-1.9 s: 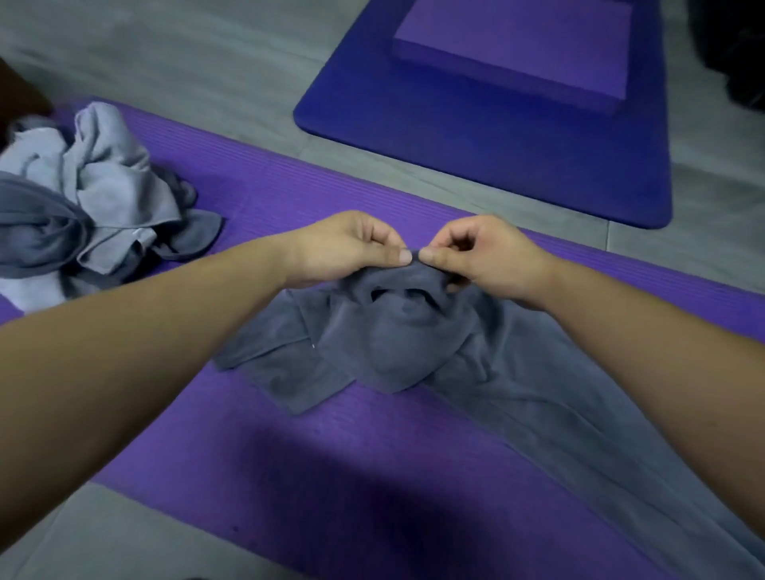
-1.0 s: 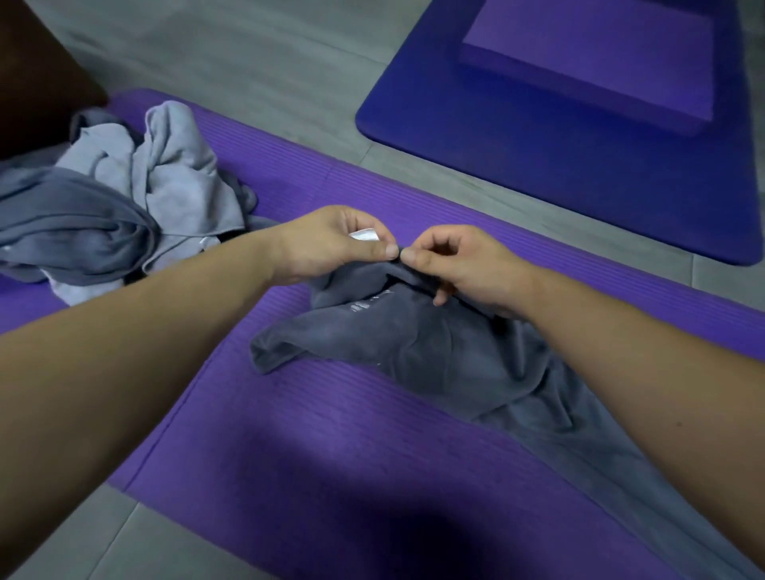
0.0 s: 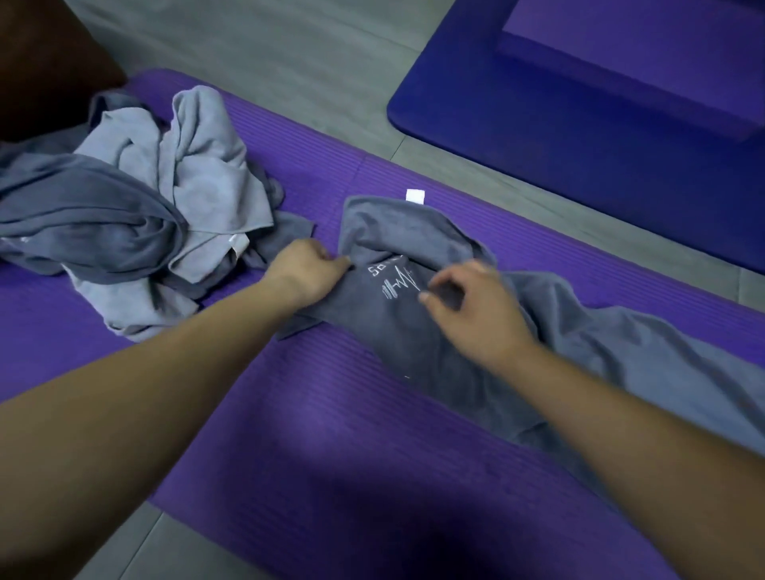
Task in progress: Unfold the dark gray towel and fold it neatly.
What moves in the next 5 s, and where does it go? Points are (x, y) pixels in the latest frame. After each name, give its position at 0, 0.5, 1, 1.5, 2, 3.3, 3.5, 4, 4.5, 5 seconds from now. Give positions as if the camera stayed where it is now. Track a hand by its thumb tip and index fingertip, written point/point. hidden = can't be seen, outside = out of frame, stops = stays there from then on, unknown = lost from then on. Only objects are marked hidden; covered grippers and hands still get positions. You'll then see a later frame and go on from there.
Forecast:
dark gray towel with white logo: (586, 359) (575, 386) (585, 386) (561, 402) (481, 423) (513, 354) (517, 356) (592, 416) (608, 424) (606, 425)
left hand: (347, 258)/(325, 281) (288, 306)/(281, 333) (274, 306)/(265, 321) (280, 367)/(273, 366) (271, 377)/(256, 390) (207, 364)/(207, 373) (190, 374)/(181, 396) (323, 425)/(321, 457) (404, 481)/(411, 451) (405, 455)/(406, 450)
right hand: (420, 295)/(429, 291) (387, 390)/(403, 376) (406, 393)/(412, 403) (379, 479)/(396, 481) (345, 272)/(355, 257) (323, 337)/(338, 298) (342, 325)/(354, 290) (423, 454)/(434, 459) (542, 516)/(553, 498) (558, 510)/(564, 511)

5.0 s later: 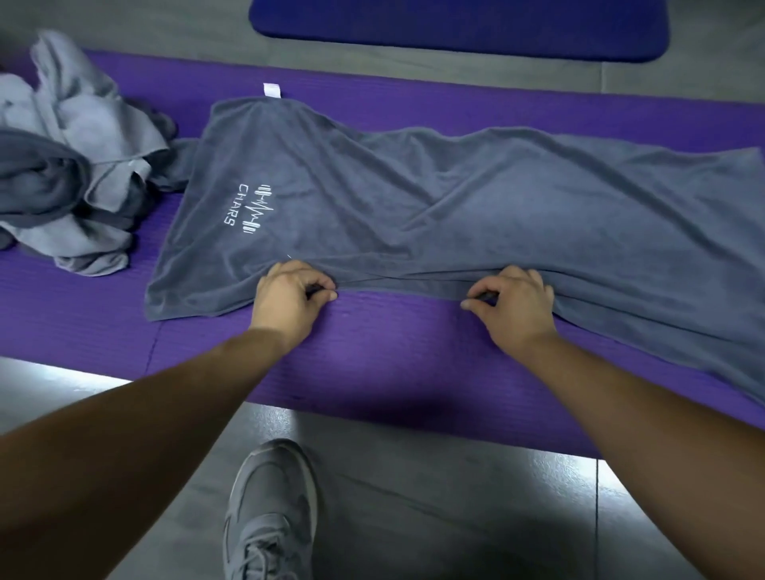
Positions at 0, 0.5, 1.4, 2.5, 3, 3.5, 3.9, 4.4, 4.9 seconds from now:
dark gray towel with white logo: (478, 215) (466, 227) (460, 231) (598, 242) (585, 244) (557, 231) (528, 232) (562, 289) (538, 225)
left hand: (333, 295)/(332, 290) (333, 301)/(336, 306) (450, 267)/(454, 241) (726, 297)/(695, 247) (692, 253)/(659, 208) (690, 237)/(660, 192) (691, 226)/(657, 181) (681, 223)/(651, 164) (309, 249)/(281, 216)
right hand: (463, 297)/(469, 298) (473, 315)/(477, 320) (690, 291)/(703, 324) outside outside outside outside (731, 252)/(730, 218) (454, 239)/(439, 220)

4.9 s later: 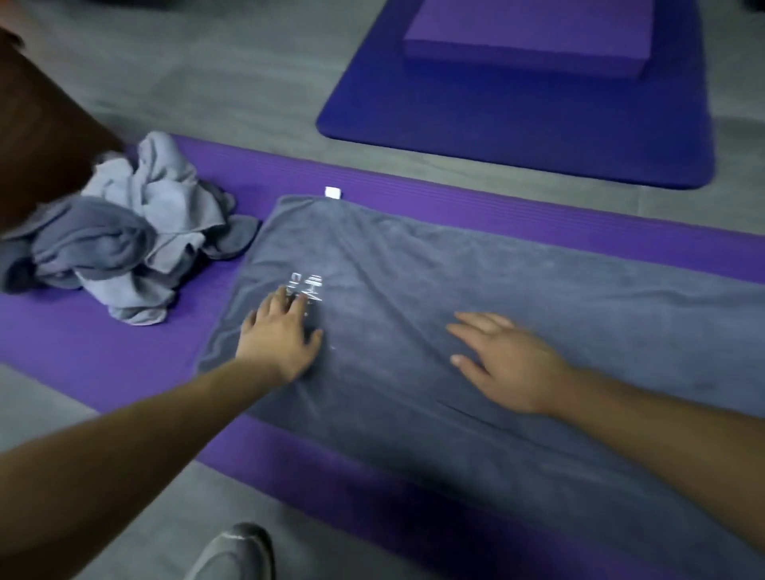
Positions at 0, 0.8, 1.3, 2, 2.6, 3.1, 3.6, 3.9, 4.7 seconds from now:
dark gray towel with white logo: (550, 347) (385, 337) (357, 330) (352, 332) (591, 389) (686, 411) (713, 408) (709, 415) (705, 412)
left hand: (320, 331)/(302, 296) (207, 368)/(178, 366) (200, 378)/(185, 384) (194, 323)/(203, 334) (495, 392)/(486, 409) outside outside outside outside
right hand: (455, 352)/(450, 323) (284, 202)/(292, 198) (282, 195)/(278, 195) (286, 184)/(286, 175) (565, 169)/(572, 154) outside outside outside outside

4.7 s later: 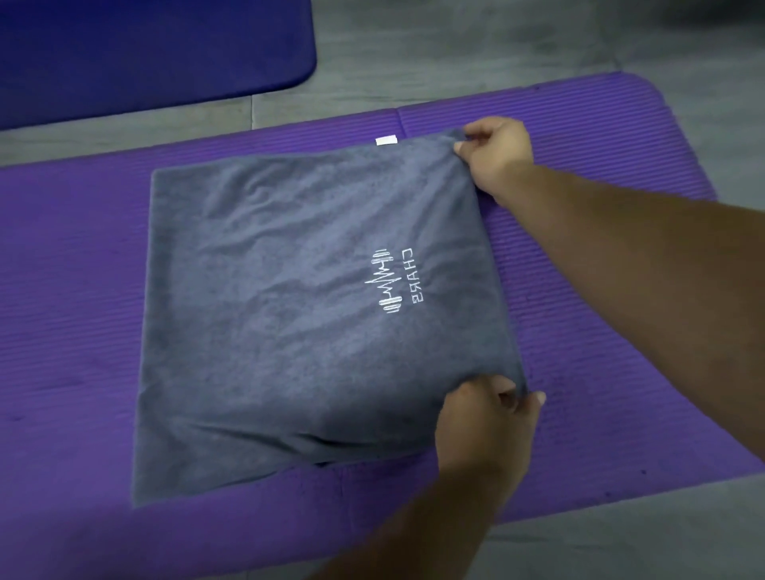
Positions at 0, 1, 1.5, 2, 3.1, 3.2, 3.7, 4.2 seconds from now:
dark gray towel with white logo: (323, 305) (325, 313) (295, 312) (245, 322) (273, 313) (292, 304) (382, 287) (390, 288)
left hand: (536, 391)/(503, 424) (171, 255)/(142, 239) (165, 370)/(131, 379) (133, 419)/(87, 436) (201, 413)/(170, 436) (268, 405)/(234, 436) (481, 369)/(460, 425) (499, 363)/(476, 390)
right hand: (454, 144)/(461, 135) (252, 253)/(261, 209) (159, 191)/(171, 184) (115, 162)/(130, 165) (209, 112)/(185, 105) (254, 94)/(223, 69) (443, 116)/(443, 93) (445, 141)/(455, 123)

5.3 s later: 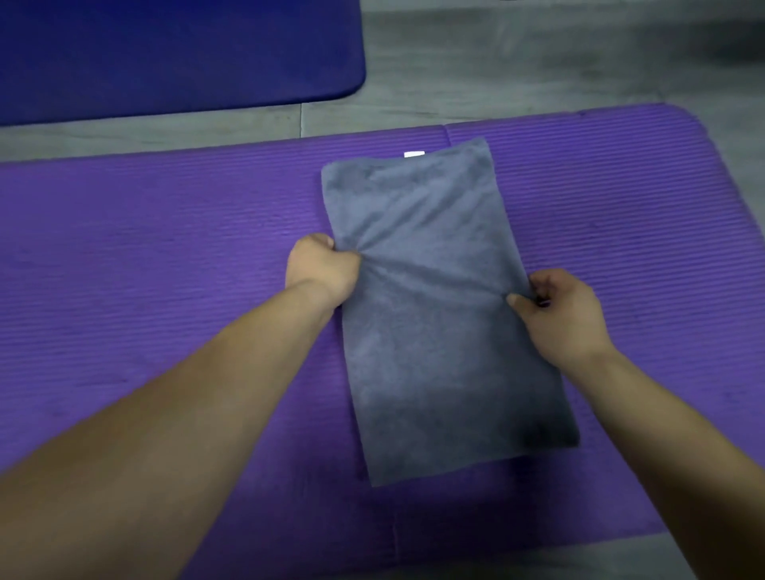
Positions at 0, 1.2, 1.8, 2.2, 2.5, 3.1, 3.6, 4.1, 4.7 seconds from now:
dark gray towel with white logo: (436, 305) (331, 307) (311, 320) (313, 370) (313, 373) (315, 373) (317, 349) (312, 276) (304, 278)
left hand: (353, 255)/(349, 265) (170, 320)/(154, 323) (133, 338)/(142, 351) (143, 392)/(107, 446) (167, 347)/(136, 365) (193, 319)/(170, 334) (181, 304)/(159, 312) (177, 256)/(146, 255) (242, 384)/(243, 356)
right hand: (511, 297)/(521, 291) (468, 365)/(485, 366) (468, 390)/(463, 405) (462, 419)/(466, 433) (457, 352)/(483, 364) (433, 324)/(454, 336) (446, 287)/(465, 288) (426, 230)/(456, 200) (383, 373)/(387, 340)

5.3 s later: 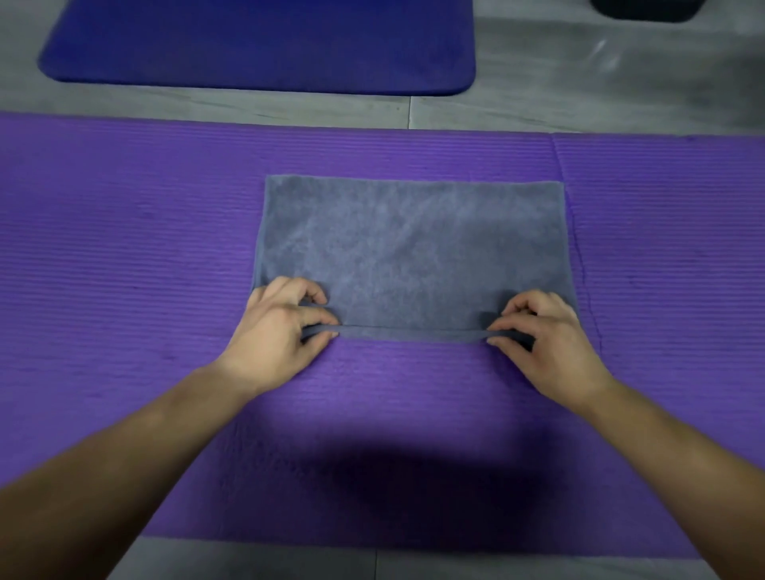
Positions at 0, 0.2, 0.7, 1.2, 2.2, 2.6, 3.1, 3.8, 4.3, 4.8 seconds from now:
dark gray towel with white logo: (415, 257) (413, 251) (415, 245) (420, 218) (416, 219) (417, 218) (433, 214) (444, 205) (468, 209) (465, 215)
left hand: (335, 335)/(334, 329) (330, 309)/(327, 310) (329, 306)/(327, 304) (328, 179)/(320, 165) (340, 219)/(310, 184) (305, 217)/(264, 188) (309, 213)/(285, 228) (439, 239)/(405, 177) (417, 236)/(421, 197) (410, 223)/(421, 203)
right hand: (489, 339)/(491, 332) (496, 315)/(497, 315) (505, 303)/(500, 301) (487, 179)/(496, 182) (484, 211)/(494, 179) (477, 201)/(497, 171) (349, 230)/(353, 190) (445, 163)/(421, 174) (440, 218)/(445, 175) (438, 250)/(442, 208)

